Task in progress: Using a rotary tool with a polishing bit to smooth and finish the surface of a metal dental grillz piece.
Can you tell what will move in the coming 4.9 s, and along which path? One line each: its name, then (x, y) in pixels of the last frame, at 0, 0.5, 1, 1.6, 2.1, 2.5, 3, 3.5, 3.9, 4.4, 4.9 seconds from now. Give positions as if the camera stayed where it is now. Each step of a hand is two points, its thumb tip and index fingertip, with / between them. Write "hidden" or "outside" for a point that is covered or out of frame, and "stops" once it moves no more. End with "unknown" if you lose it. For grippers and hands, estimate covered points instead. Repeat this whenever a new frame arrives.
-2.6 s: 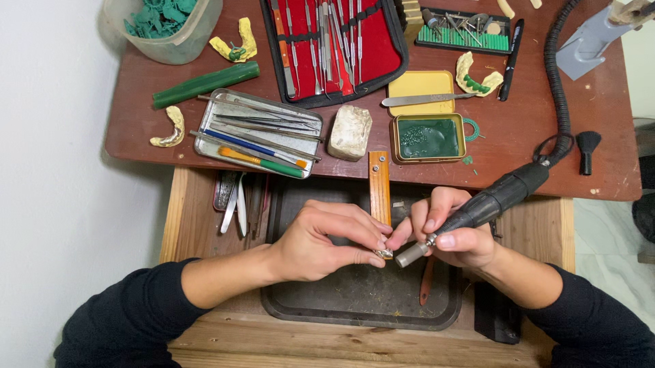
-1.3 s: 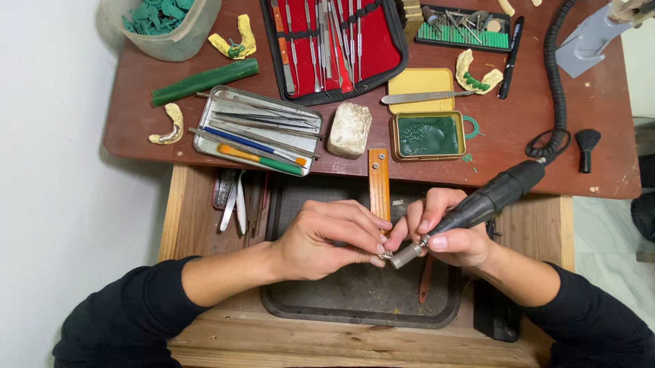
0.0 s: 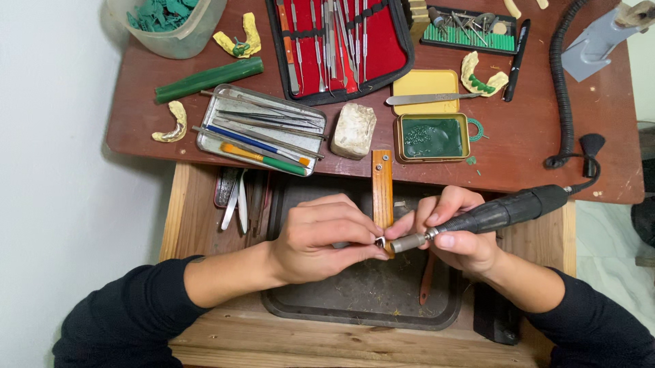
black rotary tool with polishing bit: (493, 215) (488, 215) (483, 213) (480, 213) (480, 211) (479, 212) stops
right hand: (440, 245)/(433, 227) (431, 244)/(427, 226) (430, 238)/(425, 222) (430, 243)/(423, 225) (433, 239)/(424, 224) (435, 237)/(424, 222) (430, 240)/(420, 225) (429, 242)/(421, 227) (436, 237)/(426, 224) (430, 242)/(421, 227) (430, 244)/(422, 228)

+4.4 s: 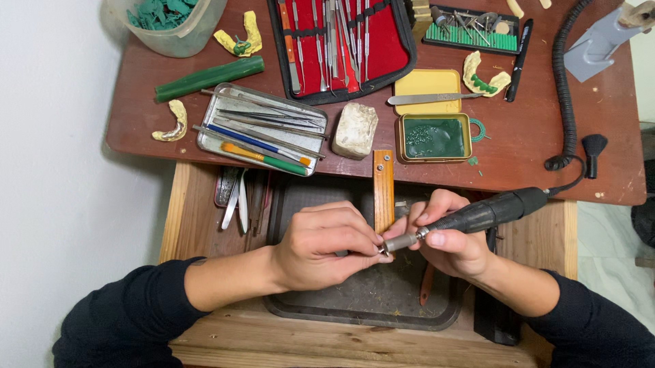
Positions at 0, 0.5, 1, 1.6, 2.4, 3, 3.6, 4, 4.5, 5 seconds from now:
black rotary tool with polishing bit: (478, 215) (479, 215) (485, 214) (484, 217) (497, 212) (501, 214) (499, 216) (496, 213) (493, 212) (492, 218)
silver dental grillz piece: (383, 249) (383, 251) (382, 249) (382, 248) (384, 232) (387, 246) (384, 248) (385, 247) (384, 243) (381, 233)
left hand: (389, 250)/(377, 256) (389, 250)/(375, 257) (389, 249)/(375, 255) (390, 254)/(377, 256) (384, 256)/(378, 223) (385, 264)/(389, 229) (385, 267)/(389, 232) (384, 266)/(387, 231) (384, 262)/(386, 227) (383, 248)/(375, 219)
right hand: (432, 243)/(423, 227) (432, 245)/(424, 229) (441, 246)/(430, 229) (434, 243)/(427, 225) (442, 233)/(438, 217) (435, 248)/(432, 232) (435, 248)/(429, 234) (436, 240)/(431, 225) (439, 237)/(433, 222) (438, 239)/(441, 217)

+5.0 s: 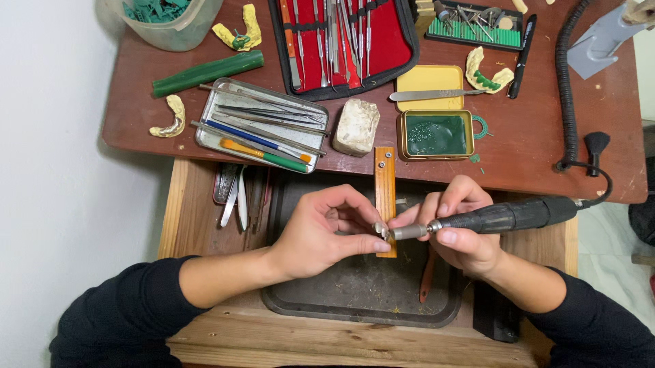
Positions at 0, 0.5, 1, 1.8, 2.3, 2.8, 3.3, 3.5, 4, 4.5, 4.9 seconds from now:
left hand: (386, 247)/(378, 217) (389, 248)/(373, 234) (387, 248)/(372, 236) (388, 250)/(374, 236) (384, 249)/(371, 236) (386, 250)/(373, 238) (387, 248)/(371, 237) (388, 250)/(372, 238) (386, 249)/(371, 237) (388, 248)/(373, 236) (385, 249)/(377, 220)
right hand: (441, 238)/(444, 216) (435, 245)/(437, 224) (434, 247)/(436, 227) (436, 242)/(436, 223) (434, 242)/(436, 225) (435, 241)/(436, 223) (434, 241)/(436, 222) (435, 240)/(436, 222) (433, 243)/(435, 223) (438, 235)/(439, 219) (445, 234)/(444, 217)

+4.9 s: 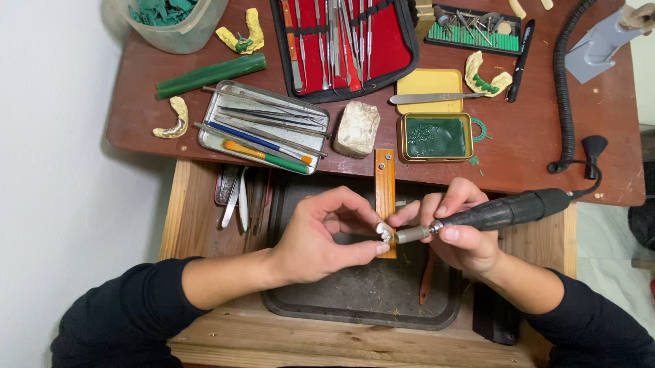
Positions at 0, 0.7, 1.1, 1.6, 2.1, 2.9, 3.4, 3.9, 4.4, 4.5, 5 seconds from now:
silver dental grillz piece: (385, 233) (386, 235) (386, 237) (387, 238) (386, 239) (390, 246) (391, 257) stops
left hand: (385, 249)/(376, 220) (387, 255)/(384, 226) (388, 258)/(384, 229) (388, 258)/(383, 225) (387, 260)/(384, 228) (383, 258)/(390, 227) (385, 265)/(386, 252) (385, 266)/(386, 255) stops
right hand: (444, 234)/(443, 218) (435, 243)/(438, 223) (433, 241)/(439, 221) (440, 232)/(441, 217) (435, 239)/(438, 222) (445, 246)/(444, 227) (434, 248)/(433, 231) (433, 246)/(433, 230) (443, 242)/(440, 226) (440, 246)/(439, 228) (436, 249)/(434, 233)

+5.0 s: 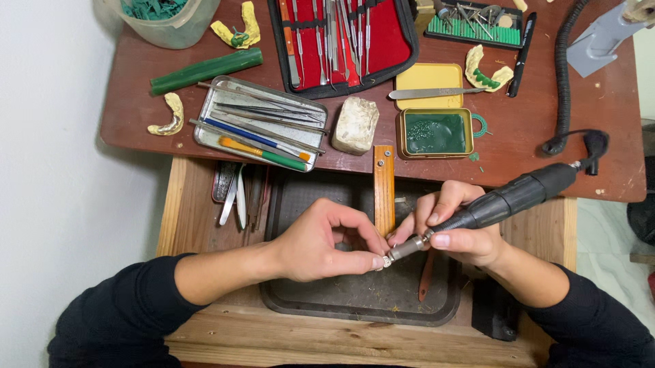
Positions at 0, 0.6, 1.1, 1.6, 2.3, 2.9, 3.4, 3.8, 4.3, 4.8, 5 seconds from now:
silver dental grillz piece: (388, 258) (387, 258) (388, 257) (388, 258) (387, 258) (388, 260) (390, 257) (391, 256) (392, 257) (390, 244) (389, 245)
left hand: (383, 264)/(384, 255) (382, 265)/(383, 256) (382, 262)/(383, 253) (383, 263)/(384, 254) (384, 265)/(385, 255) (383, 266)/(384, 257) (382, 261)/(385, 252) (383, 263)/(384, 252) (384, 265)/(385, 255) (386, 260)/(389, 228) (386, 259)/(389, 229)
right hand: (435, 248)/(434, 231) (437, 245)/(435, 229) (445, 241)/(441, 224) (435, 249)/(435, 230) (432, 253)/(431, 236) (431, 252)/(430, 235) (443, 242)/(437, 227) (436, 247)/(434, 230) (441, 247)/(438, 230) (446, 238)/(444, 220) (439, 239)/(440, 221)

